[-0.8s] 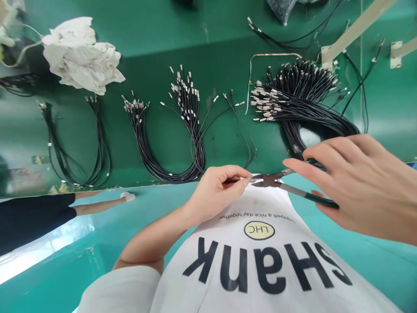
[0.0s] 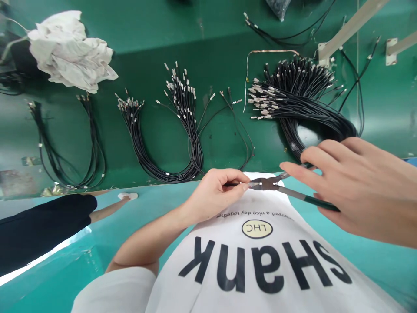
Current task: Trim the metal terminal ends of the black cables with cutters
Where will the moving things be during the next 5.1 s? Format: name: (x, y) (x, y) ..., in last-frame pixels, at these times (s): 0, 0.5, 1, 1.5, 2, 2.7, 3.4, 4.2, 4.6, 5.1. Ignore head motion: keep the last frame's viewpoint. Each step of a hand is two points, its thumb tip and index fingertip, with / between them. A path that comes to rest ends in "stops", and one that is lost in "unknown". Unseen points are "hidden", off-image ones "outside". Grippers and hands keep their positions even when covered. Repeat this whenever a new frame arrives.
right hand: (315, 192)/(290, 170) (311, 200)/(285, 173) (317, 194)/(285, 172) (314, 193)/(287, 170) unknown

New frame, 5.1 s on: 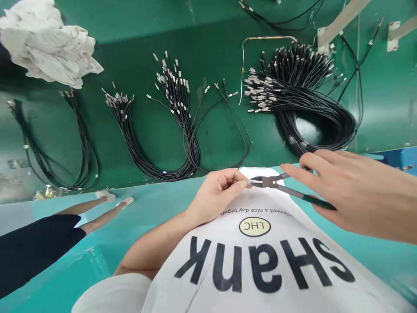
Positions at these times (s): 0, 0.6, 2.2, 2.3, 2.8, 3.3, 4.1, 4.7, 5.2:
right hand: (311, 195)/(288, 173) (320, 182)/(287, 173) unknown

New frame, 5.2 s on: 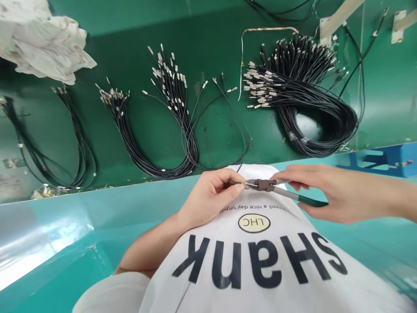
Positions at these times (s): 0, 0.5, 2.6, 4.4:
black cable with metal terminals: (244, 184) (243, 183) (239, 172) (240, 181)
left hand: (246, 187)/(246, 192) (244, 186)/(244, 190) (250, 176)/(242, 178) (247, 185)/(245, 186)
right hand: (299, 205)/(270, 182) (304, 196)/(277, 174) (299, 210)/(269, 196) (310, 210)/(274, 199)

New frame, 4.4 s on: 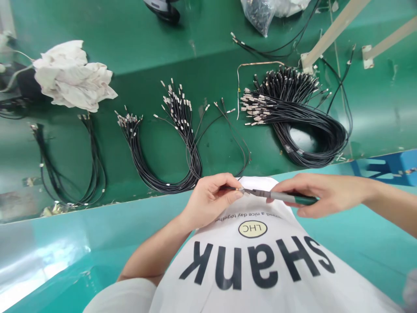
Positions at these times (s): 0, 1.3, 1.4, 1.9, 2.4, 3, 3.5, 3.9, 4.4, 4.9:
green-handled cutters: (268, 195) (268, 163) (262, 157) (261, 151) (262, 160) (263, 164) (262, 166) (262, 164) (261, 166) (260, 167)
black cable with metal terminals: (238, 190) (235, 177) (234, 171) (227, 160) (234, 158) (235, 165) (235, 167) (234, 165) (237, 168) (235, 169)
left hand: (243, 193)/(242, 194) (238, 174)/(235, 180) (238, 174)/(233, 181) (229, 164)/(232, 166) (235, 160)/(238, 164) (238, 164)/(240, 171) (234, 165)/(238, 170) (235, 165)/(238, 169) (240, 168)/(241, 173) (237, 169)/(239, 175)
right hand: (299, 214)/(268, 205) (285, 186)/(271, 155) (281, 191)/(266, 157) (284, 179)/(263, 152) (295, 169)/(274, 144) (297, 171)/(273, 150) (306, 165)/(274, 153) (296, 171)/(275, 147) (296, 171)/(272, 146) (293, 170)/(271, 146)

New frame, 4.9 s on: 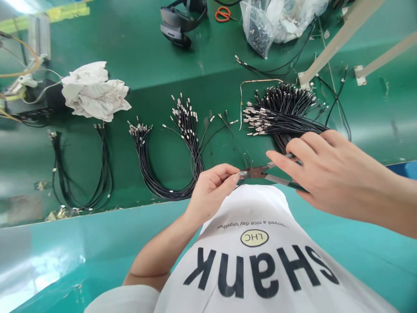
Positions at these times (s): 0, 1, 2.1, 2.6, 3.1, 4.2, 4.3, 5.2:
left hand: (241, 174)/(243, 180) (239, 175)/(242, 179) (241, 174)/(241, 179) (233, 180)/(241, 177) (233, 177)/(240, 175) (240, 174)/(241, 177) (239, 175)/(241, 177) (232, 173)/(238, 172)
right hand: (292, 176)/(271, 154) (305, 175)/(277, 160) (301, 171)/(276, 158) (305, 188)/(274, 173) unknown

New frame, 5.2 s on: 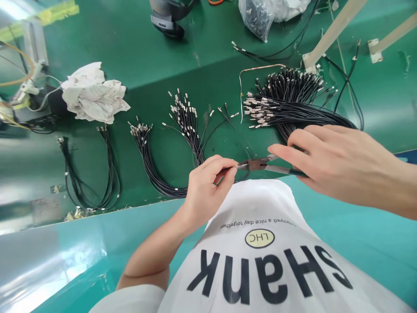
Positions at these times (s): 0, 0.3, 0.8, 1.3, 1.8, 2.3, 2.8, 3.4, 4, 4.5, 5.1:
green-handled cutters: (262, 165) (262, 168) (263, 169) (263, 168) (263, 164) (265, 160) (250, 160) (245, 132) (245, 132) (248, 159) (252, 162)
black cable with metal terminals: (237, 166) (235, 166) (237, 170) (237, 170) (237, 170) (238, 169) (222, 156) (229, 165) (230, 159) (224, 157) (227, 159)
left hand: (232, 170)/(238, 169) (232, 168)/(236, 168) (237, 173)/(241, 172) (238, 172)/(241, 170) (243, 173)/(243, 173) (239, 170)/(240, 171) (224, 158)/(227, 153) (231, 169)/(229, 165) (232, 162)/(234, 161) (227, 156)/(225, 154) (228, 161)/(230, 164)
right hand: (298, 162)/(276, 153) (299, 166)/(276, 157) (298, 181)/(279, 165) (295, 172)/(275, 161) (293, 155)/(273, 153) (291, 174)/(268, 154) (270, 175)/(258, 152) (233, 171)/(233, 140) (245, 165)/(237, 137) (267, 174)/(255, 150) (273, 174)/(260, 156)

